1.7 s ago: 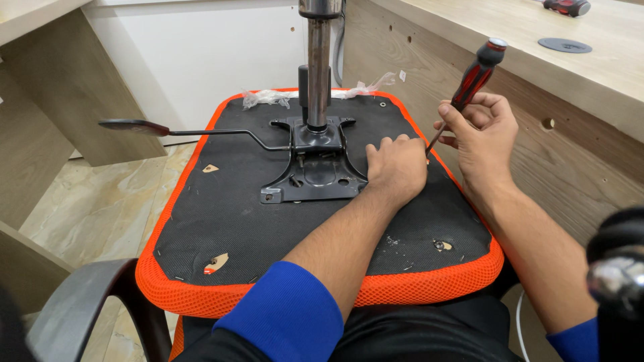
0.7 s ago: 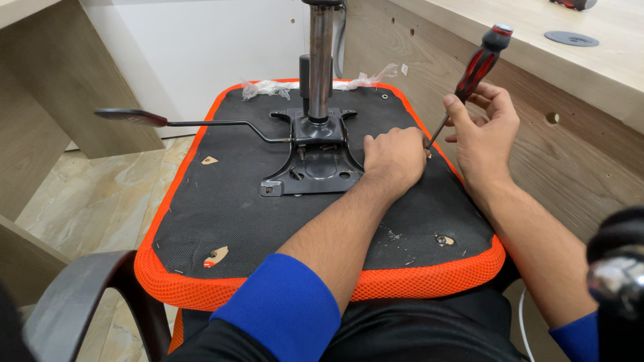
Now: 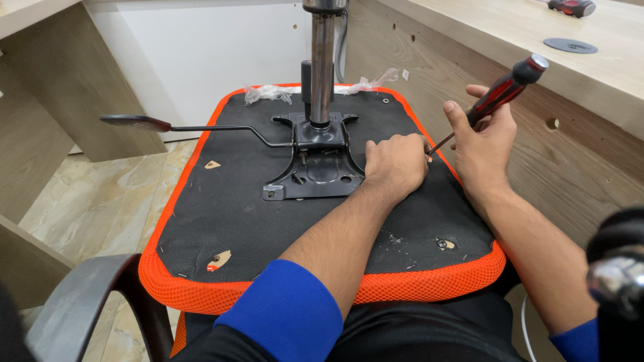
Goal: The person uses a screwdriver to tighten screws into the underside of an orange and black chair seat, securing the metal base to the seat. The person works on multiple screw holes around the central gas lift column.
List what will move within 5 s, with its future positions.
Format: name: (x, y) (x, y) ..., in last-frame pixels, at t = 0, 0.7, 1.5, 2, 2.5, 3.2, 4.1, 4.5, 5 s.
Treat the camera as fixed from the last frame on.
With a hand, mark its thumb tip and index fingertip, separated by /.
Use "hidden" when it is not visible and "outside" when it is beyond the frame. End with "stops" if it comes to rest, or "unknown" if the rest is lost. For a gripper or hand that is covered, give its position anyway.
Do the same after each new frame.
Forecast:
red and black screwdriver: (489, 103) (487, 89) (464, 85) (456, 88) (466, 87) (475, 86) (478, 89) (479, 89) (486, 88)
right hand: (450, 111)/(470, 98) (458, 101)/(493, 88) (449, 109)/(468, 82) (441, 108)/(464, 89) (445, 107)/(455, 96) (451, 107)/(463, 84) (450, 104)/(479, 91) (450, 104)/(471, 90) (456, 100)/(477, 85)

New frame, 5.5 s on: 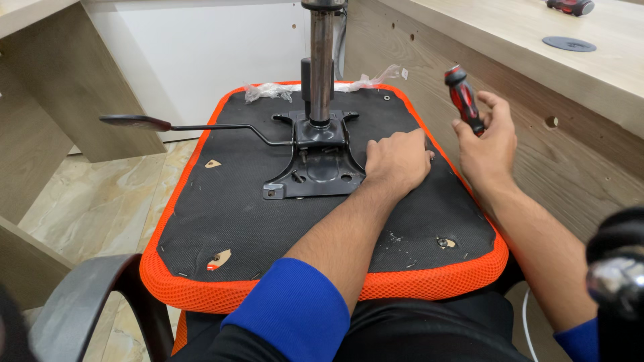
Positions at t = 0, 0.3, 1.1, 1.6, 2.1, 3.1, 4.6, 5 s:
red and black screwdriver: (468, 111) (453, 137) (450, 140) (450, 139) (449, 139) stops
right hand: (457, 126)/(481, 99) (444, 149)/(461, 125) (445, 151)/(458, 129) (445, 150)/(457, 128) (445, 152)/(457, 129) (444, 151)/(457, 128) (438, 151)/(447, 136) (441, 149)/(453, 132)

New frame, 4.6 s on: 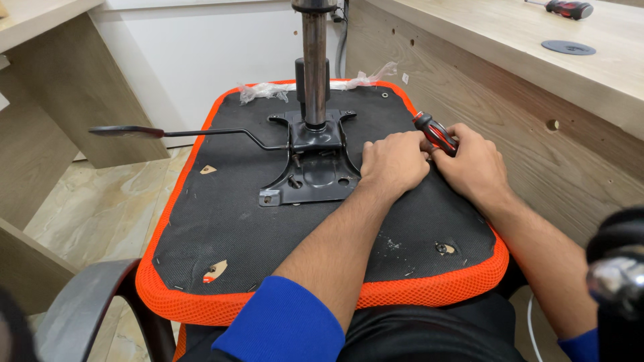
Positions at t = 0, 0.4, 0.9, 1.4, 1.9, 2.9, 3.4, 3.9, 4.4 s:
red and black screwdriver: (442, 139) (444, 136) (442, 138) (447, 125) (443, 120) (438, 138) stops
right hand: (437, 151)/(446, 135) (440, 148)/(452, 130) (440, 151)/(452, 129) (446, 139)/(463, 107) (438, 133)/(453, 116) (438, 151)/(448, 132) stops

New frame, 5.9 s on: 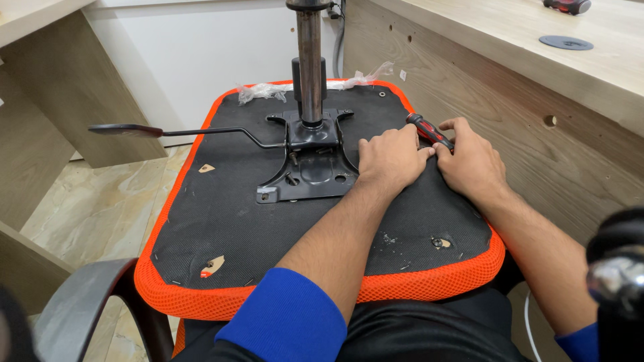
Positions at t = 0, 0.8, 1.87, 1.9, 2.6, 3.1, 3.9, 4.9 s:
left hand: (429, 153)/(412, 148) (429, 156)/(419, 142) (429, 155)/(421, 143) (429, 155)/(423, 142) (431, 153)/(416, 141) (427, 154)/(422, 141) (428, 152)/(422, 139) (434, 148)/(414, 143)

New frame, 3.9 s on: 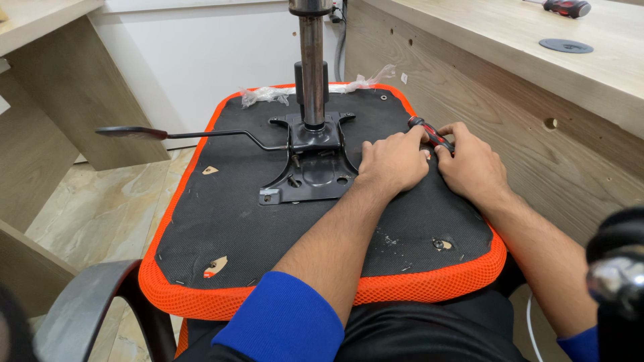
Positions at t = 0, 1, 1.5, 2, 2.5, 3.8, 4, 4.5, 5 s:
red and black screwdriver: (435, 138) (435, 139) (435, 139) (443, 128) (429, 104) (468, 66) (463, 67) (452, 71) (450, 69)
right hand: (440, 150)/(444, 135) (439, 151)/(443, 134) (434, 151)/(445, 133) (446, 143)/(453, 121) (431, 119)/(441, 96) (453, 77)/(469, 63) (445, 81)/(462, 65) (433, 88)/(459, 70) (434, 90)/(458, 66)

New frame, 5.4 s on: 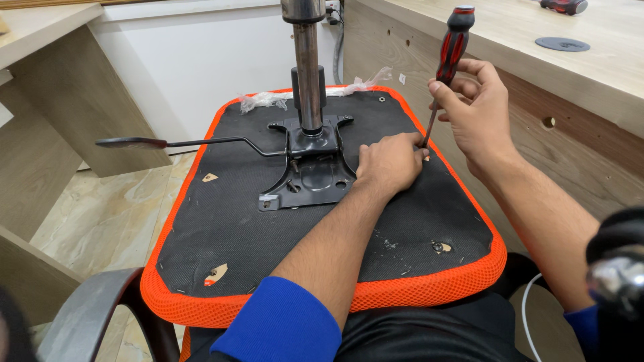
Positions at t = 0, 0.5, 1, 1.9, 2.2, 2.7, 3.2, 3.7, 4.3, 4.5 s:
red and black screwdriver: (447, 68) (455, 65) (439, 115) (431, 135) stops
right hand: (434, 87)/(451, 68) (447, 88)/(462, 57) (440, 131)/(448, 110) (435, 149)/(442, 122) stops

